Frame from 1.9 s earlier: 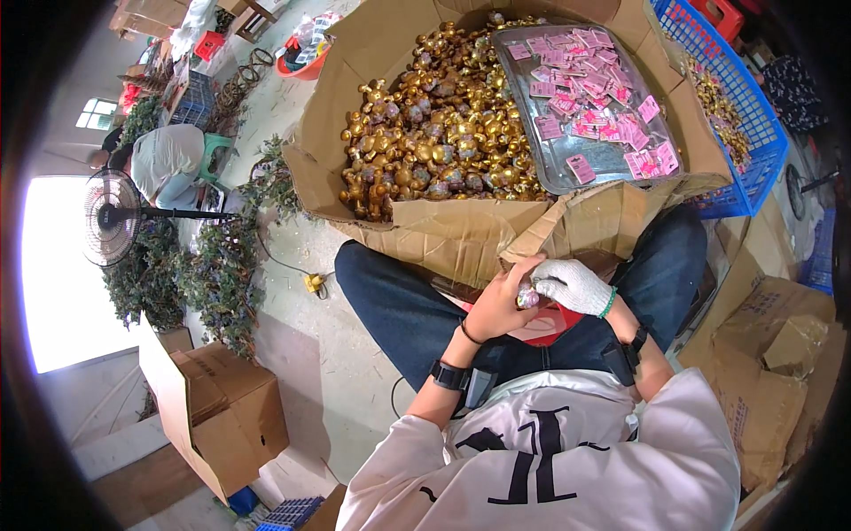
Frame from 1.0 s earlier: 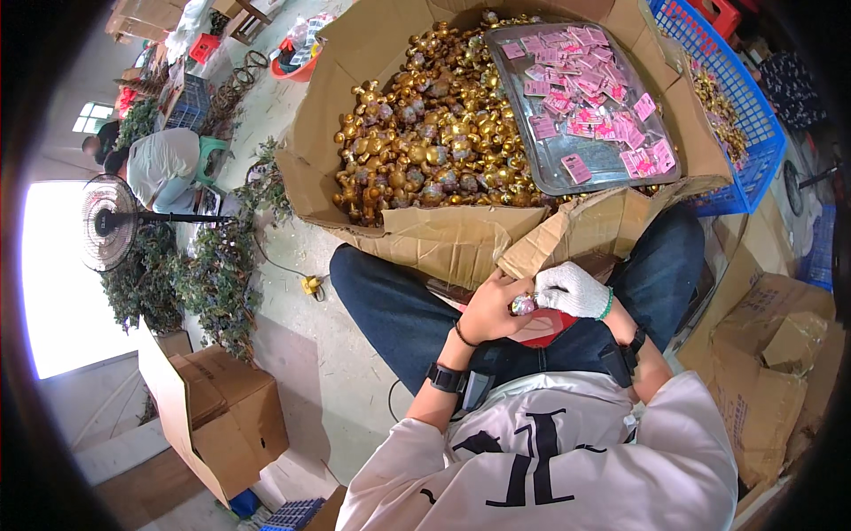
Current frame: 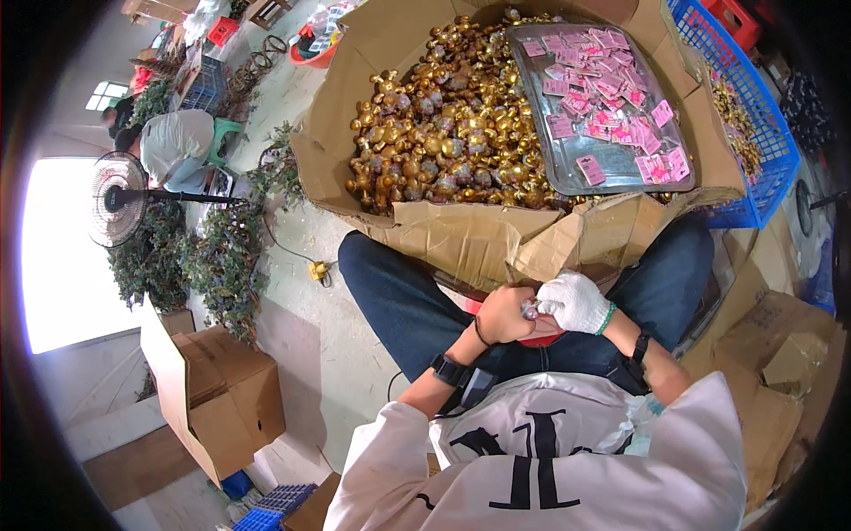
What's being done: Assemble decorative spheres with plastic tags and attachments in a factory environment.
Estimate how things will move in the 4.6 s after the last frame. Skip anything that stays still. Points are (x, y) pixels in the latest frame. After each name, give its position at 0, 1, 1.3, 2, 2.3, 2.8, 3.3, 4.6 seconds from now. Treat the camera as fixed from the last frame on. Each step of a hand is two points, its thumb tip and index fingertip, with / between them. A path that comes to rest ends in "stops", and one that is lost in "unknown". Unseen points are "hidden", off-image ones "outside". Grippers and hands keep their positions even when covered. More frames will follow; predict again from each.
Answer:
left hand: (530, 319)/(531, 303) (531, 325)/(523, 312) (538, 325)/(523, 309) (524, 320)/(517, 309) (527, 325)/(521, 305) (522, 324)/(518, 306) (524, 321)/(524, 296) (504, 444)/(507, 432)
right hand: (540, 308)/(547, 305) (539, 315)/(545, 307) (532, 328)/(545, 311) (533, 317)/(535, 304) (537, 323)/(537, 308) (535, 326)/(538, 313) (540, 317)/(547, 316) (579, 459)/(586, 441)

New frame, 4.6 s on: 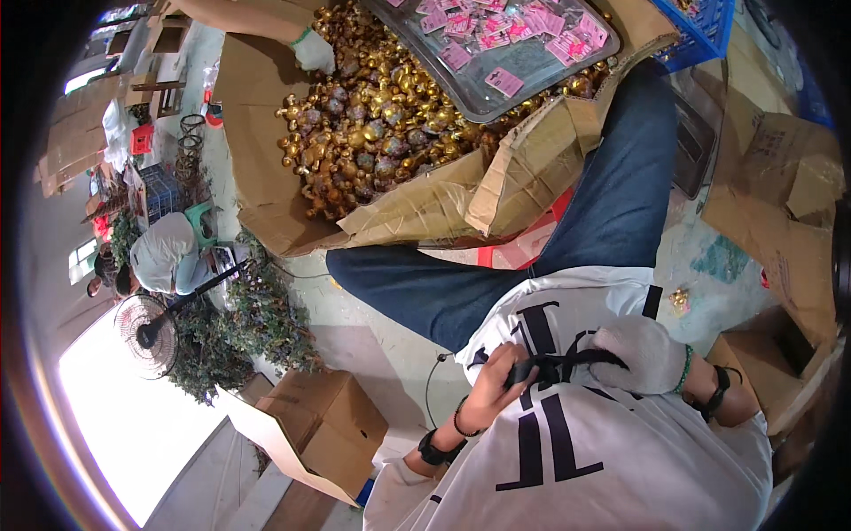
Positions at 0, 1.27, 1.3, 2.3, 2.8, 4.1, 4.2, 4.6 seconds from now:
left hand: (529, 376)/(526, 365) (469, 379)/(449, 361) (463, 377)/(445, 361) (537, 288)/(539, 243) (560, 264)/(563, 256) (517, 261)/(512, 247) (523, 271)/(523, 255) (536, 273)/(539, 257)
right hand: (594, 375)/(597, 354) (668, 267)/(676, 260) (670, 270)/(677, 264) (539, 318)/(517, 307) (508, 219)/(499, 255) (529, 291)/(542, 267) (530, 287)/(545, 270) (541, 300)/(553, 282)

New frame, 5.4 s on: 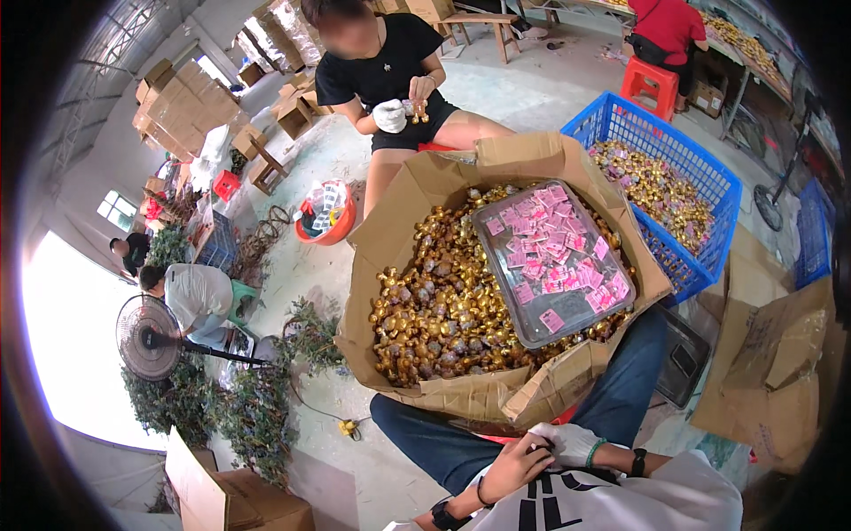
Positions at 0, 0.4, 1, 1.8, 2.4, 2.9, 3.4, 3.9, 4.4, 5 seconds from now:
left hand: (549, 464)/(550, 455) (553, 468)/(555, 458) (488, 447)/(493, 435) (451, 357)/(441, 344) (451, 363)/(448, 348) (461, 377)/(465, 363) (452, 394)/(463, 383) (452, 368)/(441, 367) (459, 373)/(450, 371) (460, 377)/(458, 363)
right hand: (539, 457)/(532, 436) (548, 423)/(542, 429) (585, 347)/(592, 348) (562, 308)/(571, 307) (547, 337)/(551, 325) (551, 328)/(555, 322) (563, 316)/(556, 311) (559, 315)/(560, 314) (558, 307)/(558, 306) (562, 306)/(560, 299)

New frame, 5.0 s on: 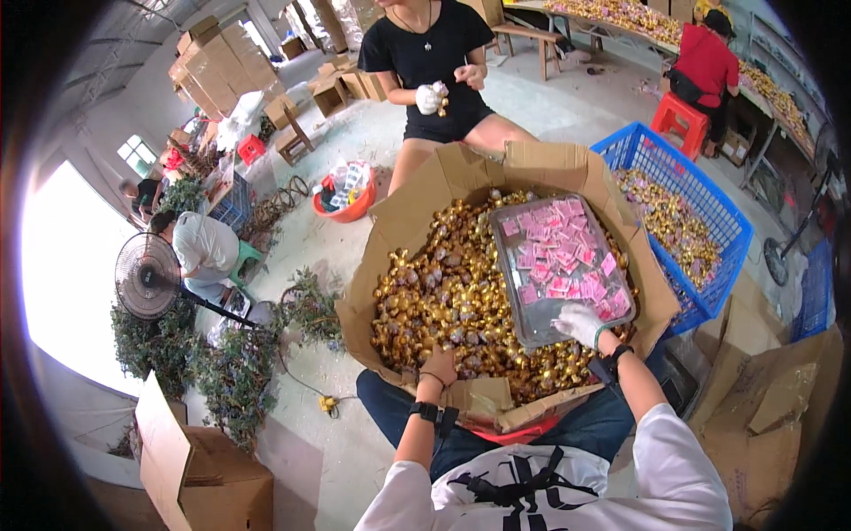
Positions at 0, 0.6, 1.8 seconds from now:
left hand: (451, 369)/(452, 355) (448, 370)/(451, 351) (435, 343)/(434, 332)
right hand: (562, 315)/(561, 308) (562, 324)/(566, 313) (572, 337)/(574, 328)

